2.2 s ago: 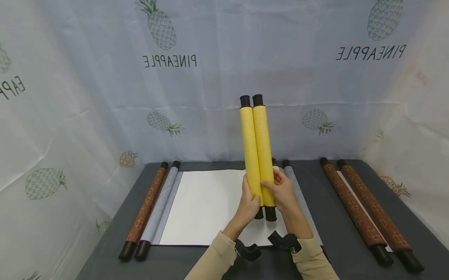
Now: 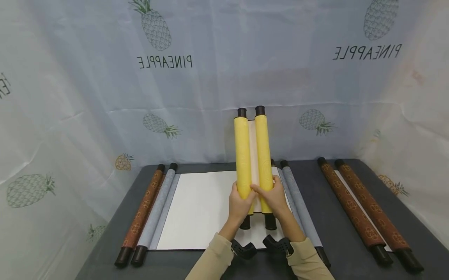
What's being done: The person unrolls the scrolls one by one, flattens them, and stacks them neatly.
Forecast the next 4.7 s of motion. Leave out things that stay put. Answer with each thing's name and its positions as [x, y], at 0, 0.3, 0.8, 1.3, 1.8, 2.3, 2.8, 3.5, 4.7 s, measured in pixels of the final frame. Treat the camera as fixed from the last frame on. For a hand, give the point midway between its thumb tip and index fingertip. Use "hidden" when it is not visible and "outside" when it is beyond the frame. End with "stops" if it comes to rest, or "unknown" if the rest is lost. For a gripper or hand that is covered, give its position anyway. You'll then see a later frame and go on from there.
left hand: [250, 188] [250, 188] [247, 188] [240, 183] [245, 182] [244, 184] [242, 183] [234, 181] [238, 181]
right hand: [259, 183] [263, 184] [267, 181] [273, 180] [269, 180] [272, 180] [276, 180] stops

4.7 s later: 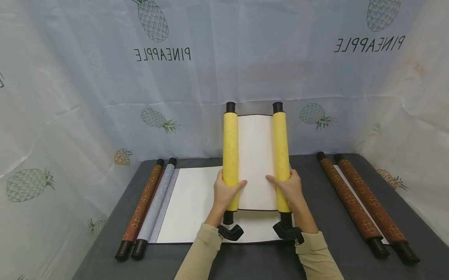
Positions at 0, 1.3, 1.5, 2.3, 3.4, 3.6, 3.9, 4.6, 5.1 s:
left hand: [238, 176] [224, 173] [221, 171] [225, 172] [218, 173] [218, 173] [214, 171] [212, 169] [216, 170]
right hand: [277, 176] [285, 171] [288, 170] [287, 171] [292, 173] [292, 172] [295, 170] stops

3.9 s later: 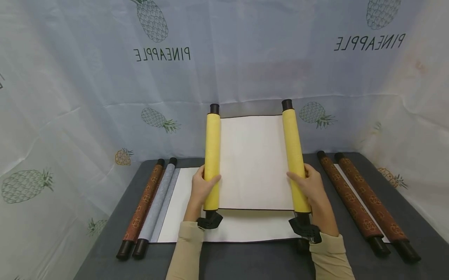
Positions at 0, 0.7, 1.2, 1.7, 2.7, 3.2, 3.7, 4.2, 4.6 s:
left hand: [215, 171] [213, 169] [216, 170] [211, 170] [207, 171] stops
right hand: [295, 170] [299, 170] [296, 170] [302, 171] [312, 172] [315, 170] [310, 172] [312, 172] [316, 170]

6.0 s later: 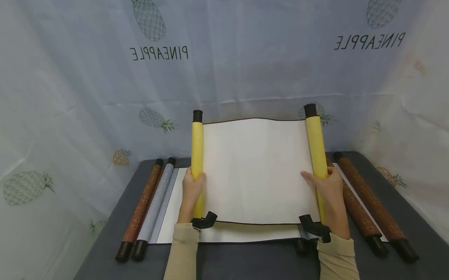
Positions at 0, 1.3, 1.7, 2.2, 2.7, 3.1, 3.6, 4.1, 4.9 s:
left hand: [197, 171] [192, 173] [188, 171] [185, 170] [184, 168] [183, 168] [179, 170] [174, 170] [168, 169]
right hand: [319, 171] [328, 173] [331, 169] [333, 171] [332, 172] [334, 168] [330, 169] stops

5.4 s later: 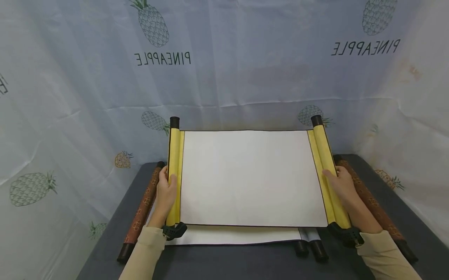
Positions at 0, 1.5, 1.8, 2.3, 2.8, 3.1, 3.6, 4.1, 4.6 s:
yellow scroll: [250, 178] [252, 188] [251, 193] [250, 197] [248, 202] stops
left hand: [169, 170] [171, 179] [171, 184] [172, 186] [170, 192] [171, 193] [172, 193] [169, 191] [172, 194]
right hand: [331, 169] [334, 173] [330, 175] [328, 180] [324, 185] [324, 186] [321, 188] [321, 186] [317, 189]

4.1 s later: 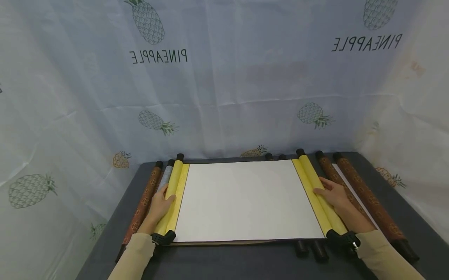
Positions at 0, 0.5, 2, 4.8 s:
left hand: [168, 191] [170, 194] [183, 191] [368, 229]
right hand: [321, 185] [317, 188] [332, 191] [373, 207]

